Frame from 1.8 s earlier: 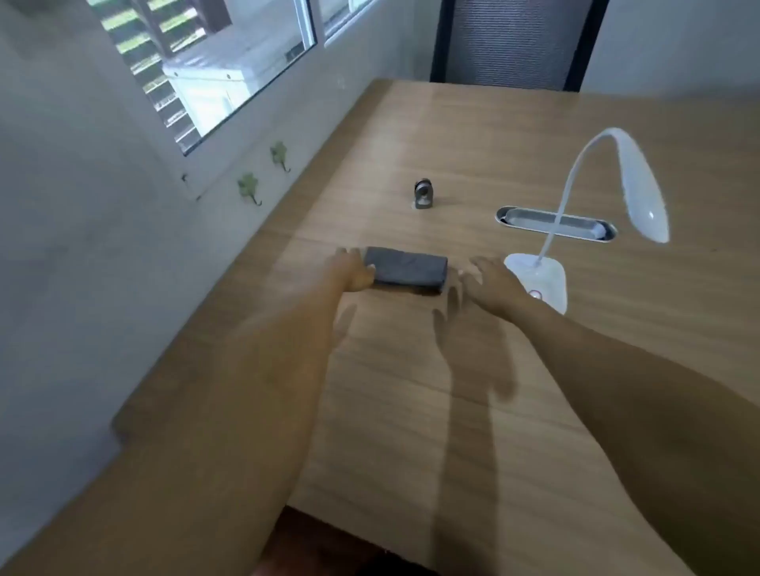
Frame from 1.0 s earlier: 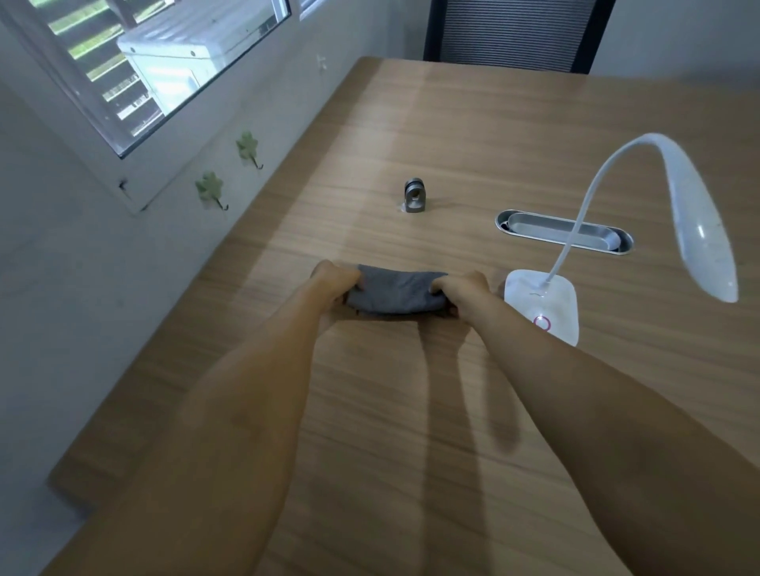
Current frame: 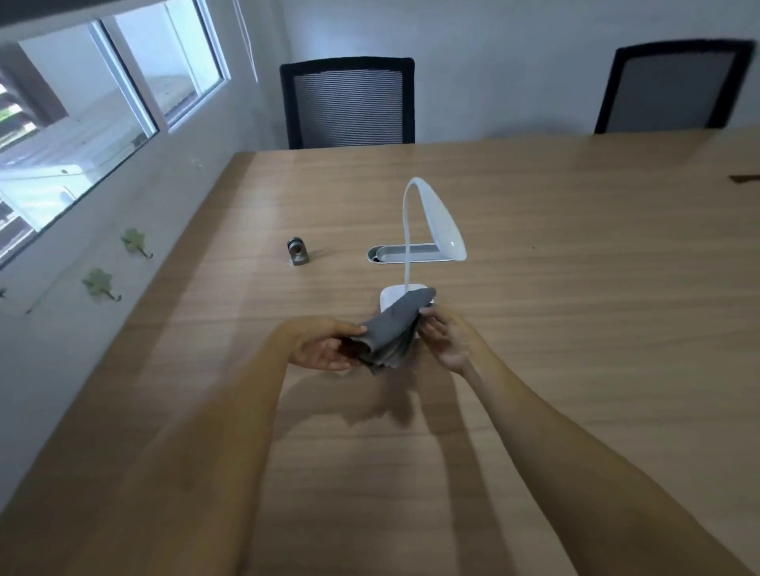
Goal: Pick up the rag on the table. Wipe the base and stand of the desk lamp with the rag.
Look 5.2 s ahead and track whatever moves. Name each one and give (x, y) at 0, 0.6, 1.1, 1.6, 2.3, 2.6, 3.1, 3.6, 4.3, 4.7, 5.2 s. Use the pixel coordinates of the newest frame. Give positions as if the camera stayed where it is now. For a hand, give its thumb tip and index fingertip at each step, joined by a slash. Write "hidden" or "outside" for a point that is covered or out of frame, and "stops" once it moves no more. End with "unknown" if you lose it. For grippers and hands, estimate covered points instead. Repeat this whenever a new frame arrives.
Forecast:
folded dark gray rag: (393, 329) (408, 345) (419, 348) (442, 328) (437, 329) (433, 315) (428, 309) (423, 302) (364, 321) (368, 310) (346, 316)
left hand: (367, 334)/(365, 343) (391, 337)/(391, 345) (404, 344)/(410, 338) (393, 210)/(387, 236) (420, 172)/(419, 208) stops
right hand: (420, 314)/(423, 312) (419, 327)/(414, 311) (414, 333)/(411, 333) (445, 319)/(451, 306) (444, 323)/(446, 312) (440, 309)/(440, 297) (435, 305)/(432, 298) (433, 313)/(432, 304) (381, 329)/(378, 332) (383, 319)/(380, 321) (364, 316)/(359, 317)

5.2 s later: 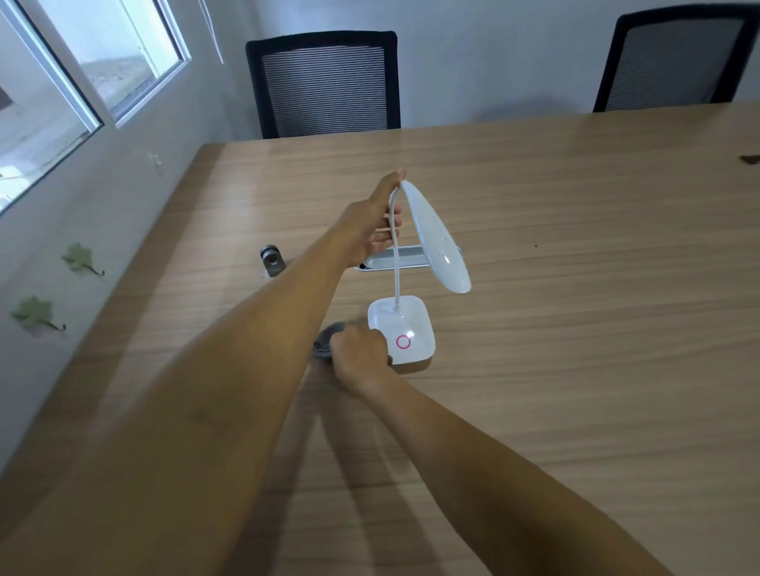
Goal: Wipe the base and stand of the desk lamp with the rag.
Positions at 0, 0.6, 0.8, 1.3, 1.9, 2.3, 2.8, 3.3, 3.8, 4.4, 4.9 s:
folded dark gray rag: (328, 341) (398, 347) (437, 339) (444, 320) (414, 305) (424, 314) (378, 314) (353, 299) (350, 303) (397, 340) (480, 323)
right hand: (349, 341)/(343, 340) (406, 336)/(398, 337) (453, 337)/(453, 343) (457, 312)/(449, 313) (417, 292)/(418, 294) (427, 297)/(426, 297) (394, 376)/(393, 360) (369, 303)/(368, 303) (364, 314)/(363, 312) (417, 327)/(394, 321) (488, 313)/(467, 308)

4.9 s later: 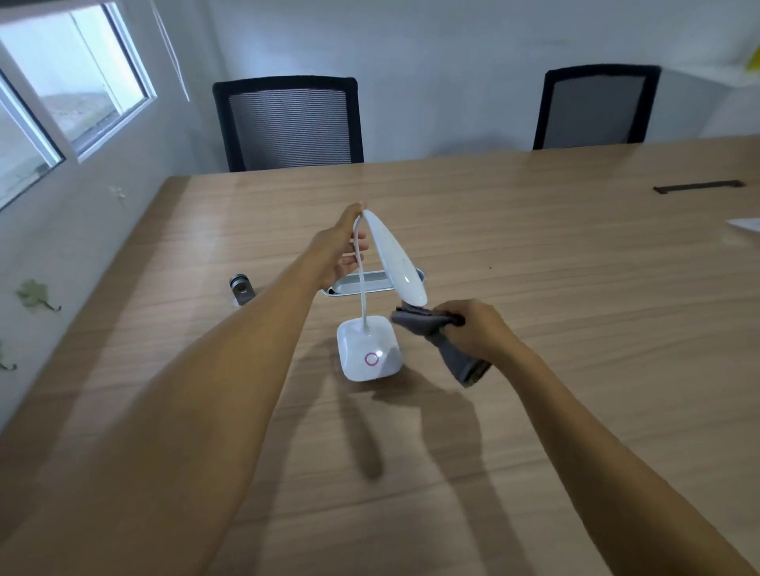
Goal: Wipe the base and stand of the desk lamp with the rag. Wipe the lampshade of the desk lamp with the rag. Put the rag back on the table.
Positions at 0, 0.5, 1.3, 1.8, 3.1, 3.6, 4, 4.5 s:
folded dark gray rag: (442, 338) (410, 252) (437, 240) (415, 255) (420, 338) (413, 342) (433, 344) (395, 356)
left hand: (367, 203)/(371, 238) (369, 204)/(372, 232) (368, 203)/(372, 239) (374, 205)/(377, 230) (371, 205)/(374, 237) (372, 206)/(372, 239) (359, 203)/(369, 233) (366, 322)/(366, 344)
right hand: (448, 328)/(430, 325) (412, 245)/(416, 236) (438, 236)/(445, 232) (421, 248)/(427, 241) (419, 330)/(422, 326) (419, 336)/(417, 334) (442, 337)/(437, 340) (405, 357)/(399, 350)

